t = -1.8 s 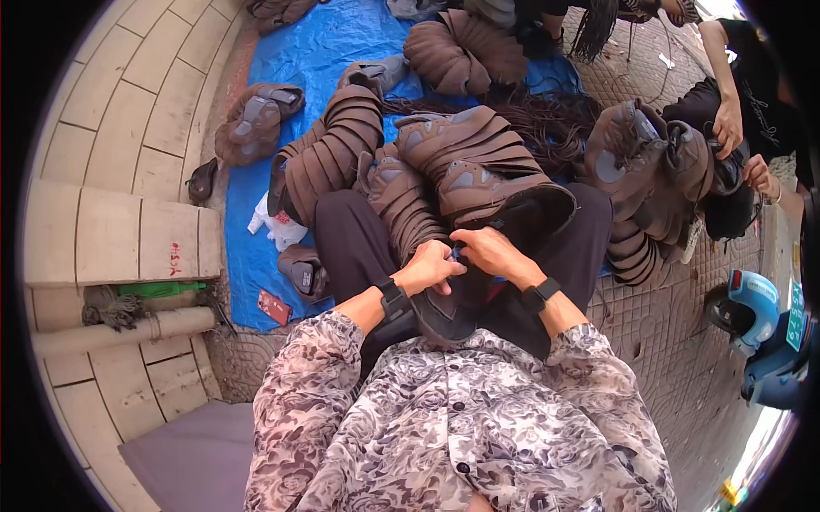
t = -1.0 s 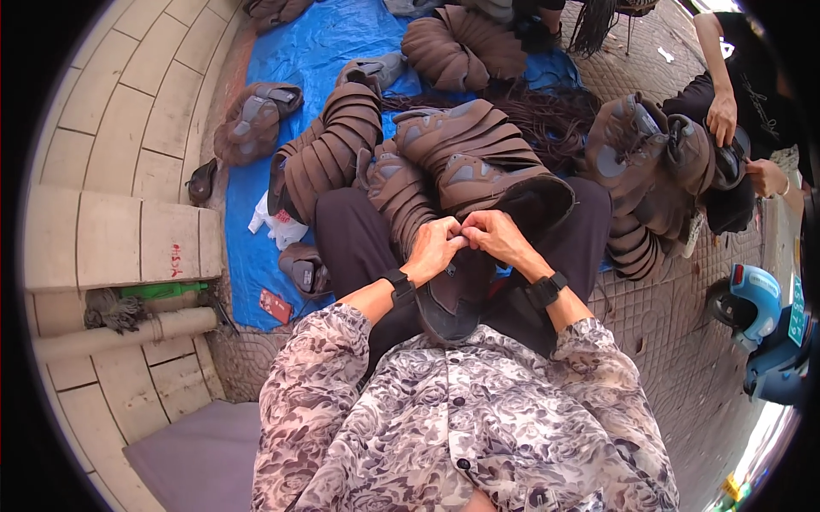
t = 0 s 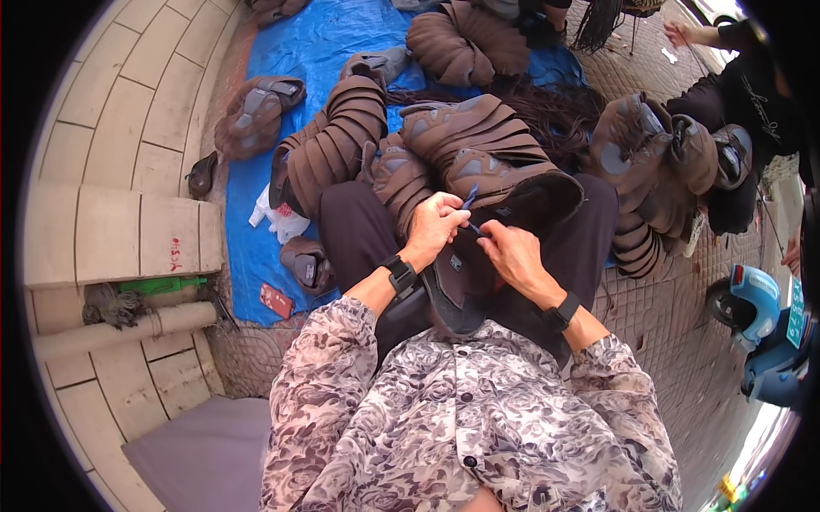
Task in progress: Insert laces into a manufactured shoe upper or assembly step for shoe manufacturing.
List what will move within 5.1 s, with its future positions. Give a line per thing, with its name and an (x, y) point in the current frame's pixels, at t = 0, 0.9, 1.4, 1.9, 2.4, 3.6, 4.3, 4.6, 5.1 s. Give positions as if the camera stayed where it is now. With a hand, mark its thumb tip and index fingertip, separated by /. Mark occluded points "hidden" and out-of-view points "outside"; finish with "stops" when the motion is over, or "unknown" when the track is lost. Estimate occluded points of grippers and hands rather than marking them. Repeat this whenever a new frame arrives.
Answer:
blue tying cord: (469, 212) (445, 201) (458, 202) (459, 211) (442, 218) (469, 218) stops
left hand: (467, 211)/(465, 209) (459, 217)/(458, 213) (461, 216)/(452, 204) (455, 220)/(446, 209) (445, 219)/(439, 212) (463, 217)/(462, 206) (464, 220)/(461, 208) stops
right hand: (480, 240)/(486, 243) (463, 225)/(465, 214) (469, 212)/(469, 206) (466, 224)/(466, 219) (454, 223)/(457, 221) (474, 220)/(473, 229) (476, 223)/(476, 219) (474, 223)/(476, 217) (477, 221)/(470, 223)

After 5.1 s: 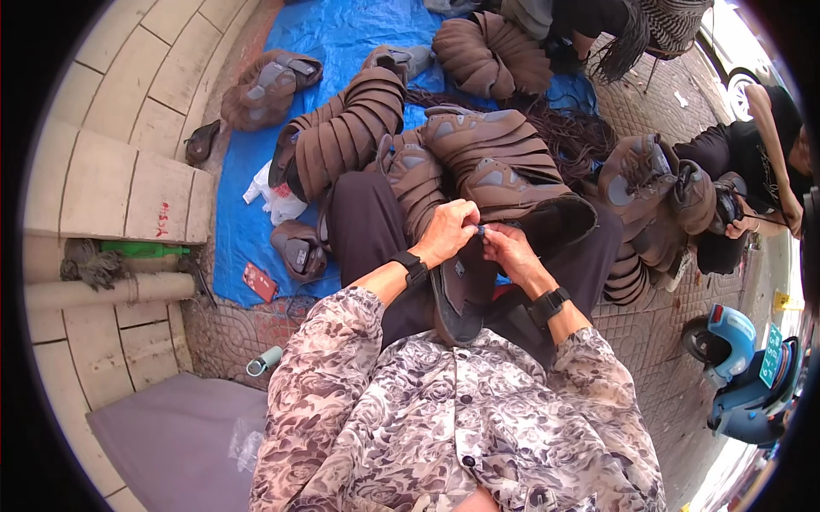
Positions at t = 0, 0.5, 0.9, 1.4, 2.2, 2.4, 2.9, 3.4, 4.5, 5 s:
stack of brown shoe uppers: (420, 192) (419, 188) (417, 193) (424, 203) (412, 220) stops
stack of brown shoe uppers: (500, 166) (500, 166) (500, 166) (500, 166) (500, 166) (500, 166) (500, 168) (497, 176) (453, 204) (471, 213)
blue tying cord: (480, 230) (482, 228) (478, 236) (487, 228) (464, 185) stops
left hand: (472, 226)/(472, 218) (474, 233)/(471, 225) (469, 237)/(469, 230) (466, 243)/(467, 237) (431, 347)/(439, 333) (496, 320)/(499, 307) (494, 224)/(495, 262) (473, 230)/(474, 261) (425, 171)/(411, 173) (480, 156)/(484, 159)
right hand: (486, 229)/(478, 230) (480, 232)/(473, 231) (483, 237)/(479, 233) (498, 220)/(499, 220) (627, 151)/(615, 143) (578, 124)/(575, 126) (523, 110)/(509, 126) (523, 131)/(508, 142) (480, 237)/(496, 206) (502, 261)/(510, 224)

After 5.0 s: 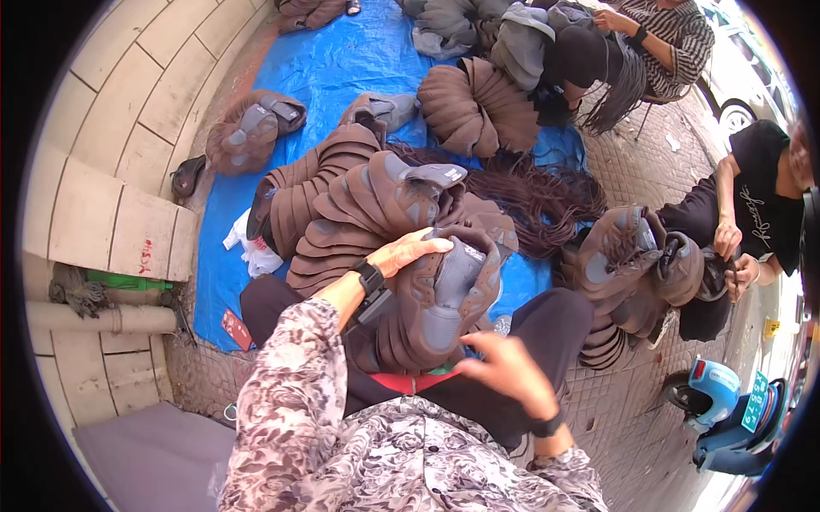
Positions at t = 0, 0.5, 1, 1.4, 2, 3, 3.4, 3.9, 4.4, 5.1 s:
stack of brown shoe uppers: (438, 301) (447, 385) (412, 391) (402, 383) (434, 367) (370, 333) (380, 351) (390, 350) (385, 346) (354, 376)
left hand: (449, 246)/(456, 241) (423, 406)/(436, 313) (404, 370)/(429, 286) (433, 375)/(459, 297) (454, 348)/(462, 287) (334, 283)/(342, 265) (364, 318)/(371, 280) (359, 310)/(366, 283) (354, 315)/(362, 287) (344, 337)/(341, 309)
right hand: (465, 352)/(477, 313) (499, 359)/(482, 323) (457, 348)/(473, 313) (468, 328)/(471, 301) (474, 312)/(479, 284) (378, 269)/(383, 261) (406, 312)/(416, 297) (404, 312)/(415, 295) (518, 306)/(516, 307) (554, 228)/(548, 248)

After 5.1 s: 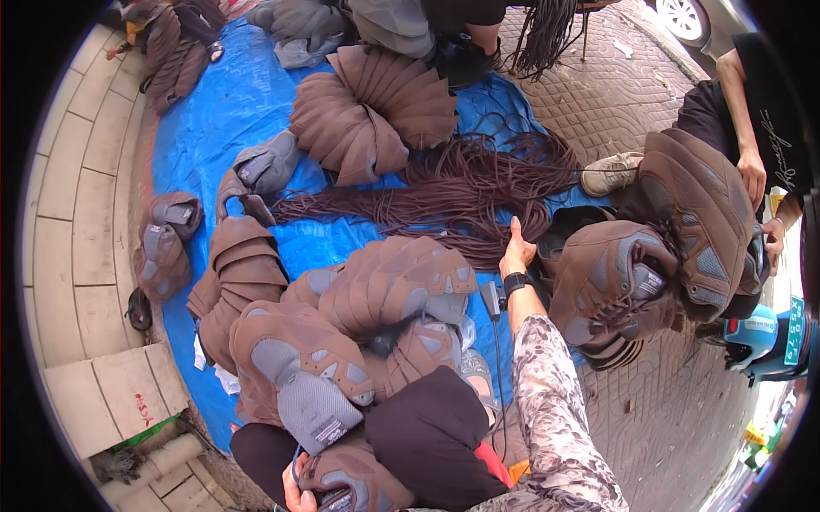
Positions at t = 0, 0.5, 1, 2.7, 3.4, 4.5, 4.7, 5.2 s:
stack of brown shoe uppers: (352, 480) hidden hidden hidden (357, 483) (360, 501) stops
bundle of brown laces: (480, 205) (471, 216) (478, 222) (466, 203) (462, 213) (479, 324) (507, 349) outside
right hand: (514, 217)/(516, 239) (495, 261)/(489, 265) (529, 248)/(521, 254) (500, 228)/(498, 232) (501, 234)/(490, 216) (569, 195)/(587, 179) (560, 226)/(554, 211) (689, 459)/(687, 403)

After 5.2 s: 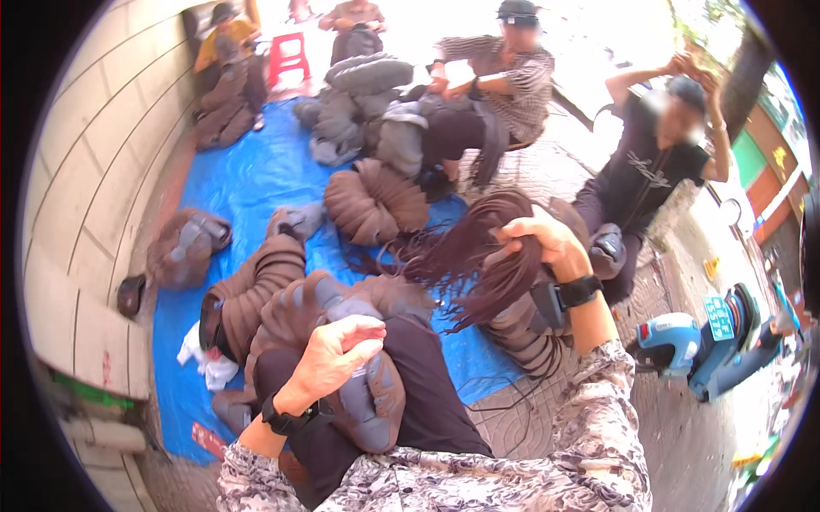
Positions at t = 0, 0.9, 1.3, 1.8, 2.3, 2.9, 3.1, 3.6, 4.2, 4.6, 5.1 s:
bundle of brown laces: (484, 250) (449, 309) (443, 334) (382, 340) (319, 505) (371, 485) (376, 480) (386, 475) stops
single brown lace: hidden hidden hidden hidden (403, 380) (403, 380) (403, 380) (403, 380) (439, 439) (484, 413) (459, 418)
left hand: (371, 347)/(376, 330) (366, 257)/(443, 255) (408, 287)/(440, 287) (250, 276)/(319, 247) outside/(175, 502) outside outside (274, 474)/(271, 466) (435, 447)/(433, 433) (393, 494)/(391, 486) (386, 484)/(383, 482)
right hand: (503, 227)/(495, 219) (494, 372)/(489, 349) (486, 401)/(489, 381) (485, 406)/(487, 391) (475, 432)/(466, 423) (500, 442)/(491, 429) (497, 458)/(484, 448) (450, 405)/(457, 387) (450, 442)/(451, 436) (544, 333)/(546, 336) (537, 345)/(536, 332)

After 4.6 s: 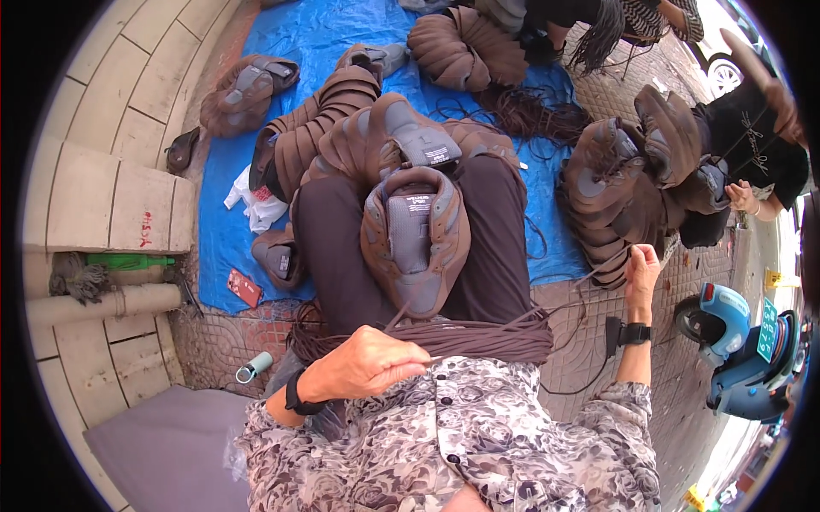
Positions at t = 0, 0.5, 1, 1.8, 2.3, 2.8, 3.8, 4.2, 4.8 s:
single brown lace: (551, 305) (521, 301) (448, 291) (429, 170) (418, 160) (440, 160) (392, 200) (408, 178) (430, 182)
left hand: (422, 373)/(423, 362) (418, 358)/(415, 353) (391, 222)/(390, 205) (407, 164)/(413, 157) (427, 169)/(413, 154) (379, 184)/(380, 179) (374, 219)/(374, 198) (398, 188)/(400, 168) (410, 190)/(404, 172)
right hand: (634, 245)/(634, 249) (621, 255)/(625, 240) (459, 274)/(445, 273) (426, 193)/(422, 167) (415, 178)/(414, 161) (503, 165)/(491, 154) (410, 206)/(395, 190) (416, 195)/(415, 174) (438, 194)/(436, 179)

